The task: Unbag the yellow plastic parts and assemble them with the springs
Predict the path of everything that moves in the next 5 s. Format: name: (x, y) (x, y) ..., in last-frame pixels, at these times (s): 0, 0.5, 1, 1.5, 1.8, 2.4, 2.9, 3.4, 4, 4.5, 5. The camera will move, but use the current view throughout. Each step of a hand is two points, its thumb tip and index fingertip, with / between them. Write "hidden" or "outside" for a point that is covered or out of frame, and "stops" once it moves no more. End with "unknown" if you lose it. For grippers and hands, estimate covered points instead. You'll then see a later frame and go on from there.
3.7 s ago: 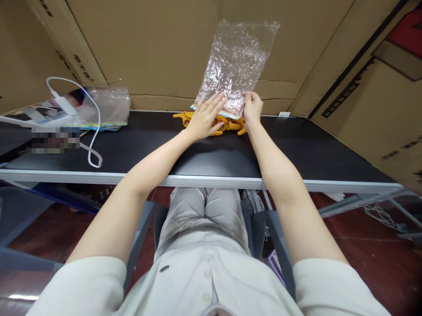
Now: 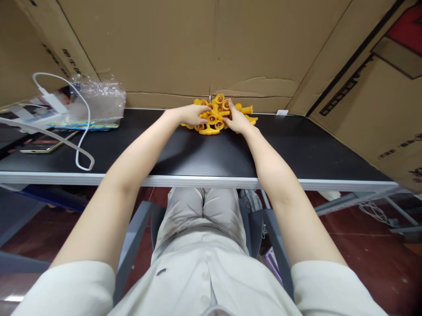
yellow plastic T-handle: hidden hidden hidden hidden hidden hidden hidden hidden (231, 98) (205, 104) (197, 100)
yellow plastic cone sleeve: hidden hidden hidden hidden hidden hidden hidden hidden (243, 97) (218, 104) (217, 108)
left hand: (203, 122)/(211, 112) (213, 131)/(217, 112) (211, 130)/(215, 111) (209, 129)/(215, 112) (210, 129)/(215, 112) (213, 130)/(216, 113) (211, 130)/(217, 113) (210, 130)/(217, 114) (208, 118)/(210, 102) (201, 110)/(203, 96) (197, 111)/(201, 98)
right hand: (219, 121)/(224, 97) (218, 118)/(224, 99) (222, 116)/(223, 104) (225, 97)/(228, 99) (234, 91)/(237, 92) (218, 107)/(220, 97) (216, 105)/(222, 102) (216, 113)/(218, 106) (236, 87)/(234, 88) (207, 101)/(209, 104) (207, 112)/(211, 109)

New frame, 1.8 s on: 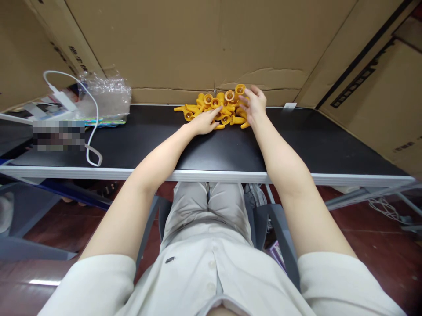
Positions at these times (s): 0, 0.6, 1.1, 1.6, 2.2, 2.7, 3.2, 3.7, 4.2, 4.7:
yellow plastic T-handle: hidden hidden hidden hidden (238, 91) (211, 98) (203, 94) (201, 95) (202, 97) (203, 100)
yellow plastic cone sleeve: hidden hidden hidden hidden (250, 89) (225, 98) (223, 102) (223, 101) (223, 103) (222, 105)
left hand: (216, 124)/(221, 106) (219, 125)/(222, 107) (217, 125)/(223, 108) (216, 125)/(222, 108) (214, 113)/(216, 96) (207, 104)/(209, 90) (203, 105)/(207, 92) (201, 106)/(207, 91) (202, 108)/(206, 94) (204, 109)/(209, 94)
right hand: (240, 84)/(244, 85) (224, 101)/(226, 90) (222, 99)/(228, 96) (222, 107)/(224, 100) (243, 79)/(240, 81) (213, 95)/(215, 98) (213, 106)/(217, 103) (218, 104)/(218, 99) (217, 104)/(218, 99) (217, 107)/(215, 101)

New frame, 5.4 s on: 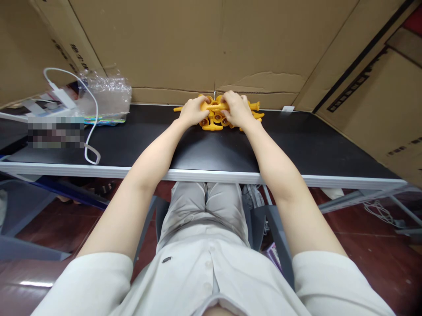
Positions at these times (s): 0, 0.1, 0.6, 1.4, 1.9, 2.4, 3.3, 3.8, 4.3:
yellow plastic T-handle: (202, 106) (203, 106) (203, 108) (191, 99) (176, 83) (161, 92) (162, 109) (157, 106) (149, 105)
yellow plastic cone sleeve: (223, 106) (223, 106) (223, 109) (224, 109) (225, 109) (264, 91) (273, 112) (269, 106) (265, 106)
left hand: (204, 111)/(209, 102) (204, 112)/(209, 104) (204, 113)/(209, 102) (193, 107)/(196, 102) (187, 102)/(186, 83) (169, 107)/(167, 94) (167, 114)/(165, 110) (163, 118)/(158, 110) (150, 120)/(148, 111)
right hand: (219, 110)/(216, 103) (219, 109)/(217, 102) (215, 112)/(217, 107) (220, 113)/(218, 108) (219, 112)/(218, 107) (257, 91)/(257, 85) (268, 121)/(267, 117) (266, 118)/(263, 114) (263, 119)/(260, 113)

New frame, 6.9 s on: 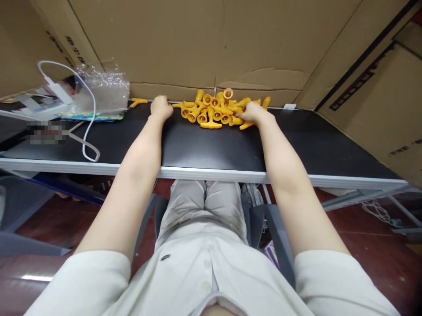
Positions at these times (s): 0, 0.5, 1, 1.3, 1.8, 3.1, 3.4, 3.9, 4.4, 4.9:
yellow plastic T-handle: hidden hidden (225, 110) (210, 103) (200, 89) (203, 100) (205, 109) (184, 89) (156, 90) (151, 96)
yellow plastic cone sleeve: hidden hidden (221, 84) (229, 88) (221, 95) (224, 99) (221, 100) (275, 88) (276, 109) (275, 106)
left hand: (169, 108)/(169, 101) (204, 105)/(211, 101) (218, 108)/(220, 105) (219, 104)/(219, 103) (204, 96)/(207, 85) (207, 107)/(207, 99) (208, 112)/(206, 110) (190, 102)/(192, 95) (169, 101)/(167, 93) (160, 114)/(156, 100)
right hand: (239, 116)/(240, 113) (242, 118)/(241, 112) (218, 98)/(221, 89) (212, 99)/(217, 92) (217, 100)/(215, 93) (220, 98)/(218, 100) (231, 94)/(221, 95) (267, 87)/(268, 84) (276, 112)/(277, 112) (269, 116)/(269, 111)

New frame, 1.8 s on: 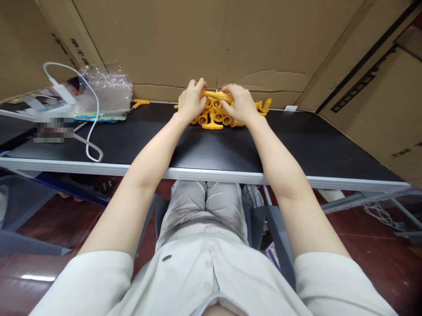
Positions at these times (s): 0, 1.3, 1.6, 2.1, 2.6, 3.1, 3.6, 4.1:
yellow plastic T-handle: (202, 90) (205, 101) (207, 111) (186, 91) (158, 91) (154, 97) (157, 102) (158, 107)
yellow plastic cone sleeve: (223, 97) (225, 101) (223, 101) (277, 90) (278, 111) (276, 107) (268, 104) (267, 104)
left hand: (205, 98)/(208, 86) (208, 108)/(208, 101) (210, 113)/(207, 111) (191, 103)/(194, 96) (170, 102)/(169, 94) (161, 115)/(157, 101) (165, 117)/(162, 108) (163, 117)/(162, 109)
right hand: (219, 102)/(217, 95) (222, 100)/(220, 101) (233, 96)/(222, 97) (268, 89)/(269, 85) (278, 113)/(278, 114) (270, 117)/(270, 113) (264, 116)/(262, 111) (264, 115)/(263, 111)

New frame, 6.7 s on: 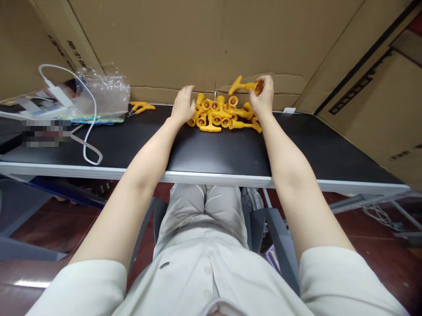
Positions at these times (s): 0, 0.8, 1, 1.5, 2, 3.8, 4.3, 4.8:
yellow plastic T-handle: (236, 85) (201, 94) (199, 97) (202, 109) (202, 105) (166, 89) (144, 94) (158, 98)
yellow plastic cone sleeve: (255, 87) (221, 100) (220, 100) (220, 103) (221, 105) (275, 111) stops
left hand: (201, 100)/(199, 84) (204, 104)/(206, 92) (203, 106)/(206, 95) (207, 113)/(205, 109) (202, 112)/(203, 100) (184, 102)/(182, 87) (162, 108)/(155, 95) (160, 117)/(158, 102)
right hand: (246, 81)/(244, 81) (220, 104)/(215, 97) (219, 102)/(215, 98) (225, 101)/(216, 98) (217, 109)/(216, 105) (274, 118)/(273, 116) (267, 119)/(269, 116) (268, 119)/(270, 116)

